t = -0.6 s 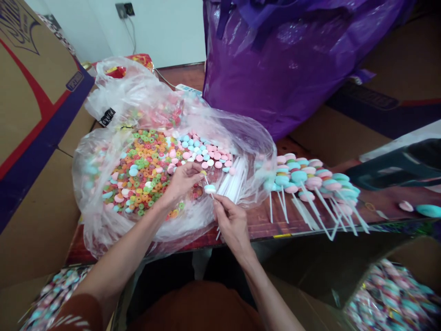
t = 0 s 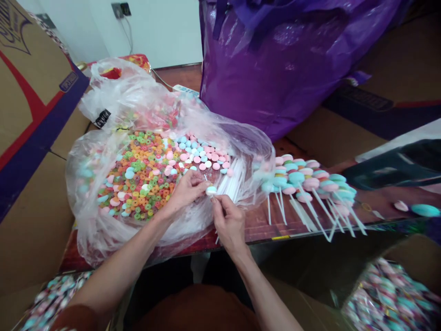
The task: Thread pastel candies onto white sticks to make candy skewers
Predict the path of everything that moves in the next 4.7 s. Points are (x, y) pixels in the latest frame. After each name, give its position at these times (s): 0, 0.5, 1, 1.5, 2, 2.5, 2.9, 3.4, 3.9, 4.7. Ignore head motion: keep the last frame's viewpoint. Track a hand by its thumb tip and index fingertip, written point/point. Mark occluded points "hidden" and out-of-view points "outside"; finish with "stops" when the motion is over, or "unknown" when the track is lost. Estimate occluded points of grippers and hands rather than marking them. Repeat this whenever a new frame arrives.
round pink candy: hidden (209, 163) (211, 164) (209, 167) (206, 172) (210, 180) (213, 184) (210, 183) stops
left hand: (211, 182)/(203, 179) (204, 164)/(207, 164) (210, 164)/(215, 165) (210, 169)/(211, 168) (207, 175)/(210, 172) (206, 182)/(213, 176) (208, 184)/(216, 180) (189, 167)/(191, 166) (194, 171)/(197, 172) (197, 173)/(202, 173)

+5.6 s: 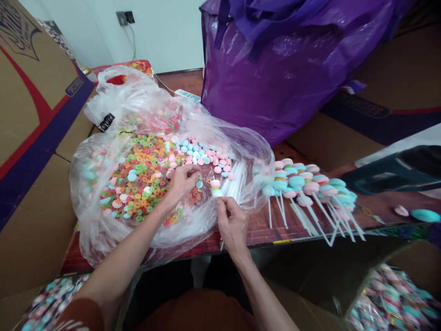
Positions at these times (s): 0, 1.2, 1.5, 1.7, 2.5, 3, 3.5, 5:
white candy skewer stick: (218, 195) (218, 195) (217, 195) (214, 196) (201, 201) (207, 203) (218, 194) (214, 194)
round pink candy: (215, 184) (215, 183) (214, 184) (209, 185) (194, 192) (202, 197) (214, 183) (210, 184)
left hand: (199, 174)/(203, 173) (200, 177)/(205, 181) (198, 180)/(204, 184) (203, 175)/(206, 172) (195, 188)/(196, 189) (208, 191)/(200, 201) (200, 189)/(200, 192) (192, 172)/(193, 173)
right hand: (219, 201)/(215, 205) (219, 201)/(215, 205) (218, 201)/(214, 206) (215, 202)/(211, 208) (207, 206)/(200, 206) (212, 208)/(206, 212) (220, 200)/(216, 206) (218, 201)/(213, 204)

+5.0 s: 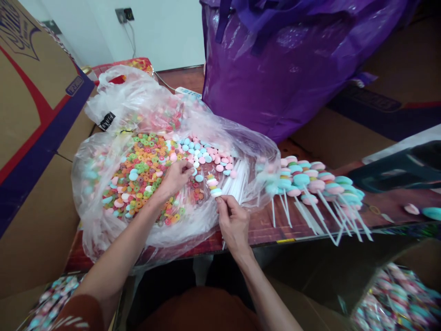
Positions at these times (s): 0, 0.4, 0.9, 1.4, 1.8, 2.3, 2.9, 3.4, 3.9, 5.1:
white candy skewer stick: (216, 193) (217, 193) (216, 192) (207, 194) (209, 194) (209, 194) (211, 195) (215, 195) (211, 194) hidden
round pink candy: (212, 183) (213, 183) (212, 182) (202, 185) (204, 184) (204, 185) (207, 187) (208, 187) (208, 187) hidden
round blue candy: (199, 178) (197, 177) (198, 175) (194, 171) (193, 171) (197, 173) (204, 179) (212, 185) (212, 179) hidden
left hand: (194, 170)/(194, 172) (199, 178)/(200, 176) (199, 178)/(200, 174) (199, 174)/(200, 168) (199, 174)/(199, 167) (199, 174)/(201, 168) (203, 180)/(208, 175) (209, 186)/(215, 182) (206, 180)/(205, 172) (208, 186)/(211, 180)
right hand: (220, 200)/(216, 203) (219, 200)/(215, 204) (219, 201)/(215, 201) (212, 203)/(206, 201) (213, 202)/(208, 202) (213, 202)/(209, 206) (214, 203)/(212, 211) (218, 201)/(214, 209) (218, 204)/(208, 206) (235, 192)/(234, 191)

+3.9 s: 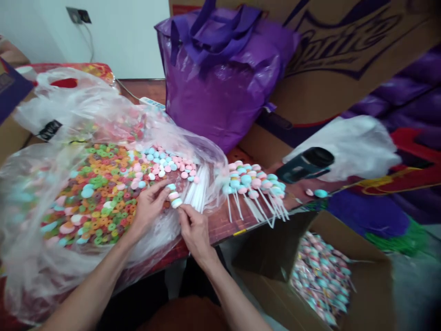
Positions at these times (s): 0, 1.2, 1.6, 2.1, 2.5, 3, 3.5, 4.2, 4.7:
white candy skewer stick: hidden hidden (206, 187) (206, 194) (201, 206) (194, 200) (193, 201) (191, 201) (188, 202)
round pink candy: hidden hidden hidden hidden (192, 181) (185, 179) (187, 182) (189, 197) (186, 197)
left hand: (171, 188)/(171, 181) (174, 193)/(178, 188) (184, 173)/(186, 178) (190, 176)/(194, 177) (191, 183)/(194, 177) (187, 183)/(189, 178) (186, 185)/(191, 179) (161, 188)/(168, 190) (159, 195)/(159, 200)
right hand: (183, 209)/(174, 213) (199, 196)/(198, 195) (204, 191)/(203, 191) (208, 201)/(205, 202) (203, 203)/(200, 208) (199, 210)/(193, 206) (196, 208)/(190, 206) (195, 208)/(189, 203) (192, 209)/(186, 205)

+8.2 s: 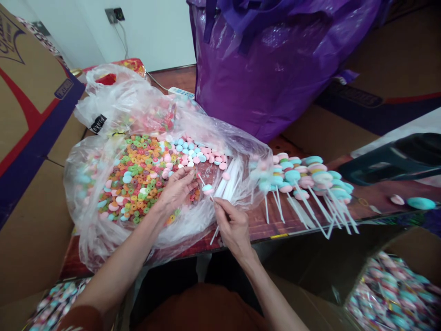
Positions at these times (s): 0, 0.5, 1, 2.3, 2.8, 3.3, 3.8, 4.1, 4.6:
white candy skewer stick: (210, 195) (208, 196) (208, 198) (201, 193) (205, 192) (242, 194) (239, 191) (238, 191) (220, 194)
round pink candy: (209, 192) (206, 194) (207, 197) (200, 191) (205, 189) (241, 192) (239, 189) (239, 189) (220, 194)
round pink candy: hidden hidden hidden hidden hidden hidden hidden (225, 163) (209, 171)
left hand: (197, 173)/(194, 171) (197, 175)/(196, 170) (199, 182)/(197, 181) (198, 178)/(197, 177) (205, 184)/(205, 183) (224, 176)/(227, 178) (220, 166)/(226, 169) (221, 170)/(228, 167) (212, 175)/(211, 169)
right hand: (217, 206)/(208, 200) (215, 207)/(206, 202) (215, 209)/(207, 206) (205, 201)/(195, 199) (208, 196)/(199, 192) (243, 200)/(236, 197) (241, 200)/(234, 198) (241, 200)/(234, 198) (227, 204)/(219, 203)

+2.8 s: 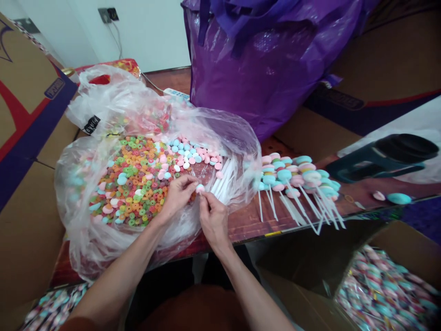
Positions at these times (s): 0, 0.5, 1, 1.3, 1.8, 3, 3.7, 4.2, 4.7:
white candy skewer stick: (201, 192) (237, 193) (234, 191) (234, 190) (216, 194) (211, 194) (210, 193) stops
round pink candy: (201, 189) (236, 191) (234, 189) (234, 189) (216, 194) (211, 193) (210, 193) stops
round pink candy: hidden hidden hidden (220, 163) (205, 171) (208, 186) (206, 183) (205, 183) (201, 182)
left hand: (201, 184)/(201, 184) (220, 176)/(222, 178) (216, 166)/(221, 170) (217, 170)/(223, 167) (208, 175)/(207, 169) (202, 192)/(213, 184) (178, 175)/(182, 177) (191, 183)/(196, 186) (195, 179)/(196, 178)
right hand: (204, 196)/(195, 192) (238, 200)/(231, 197) (237, 199)/(230, 198) (236, 199)/(229, 198) (223, 204)/(215, 203) (215, 199)/(210, 203) (214, 202)/(210, 208) stops

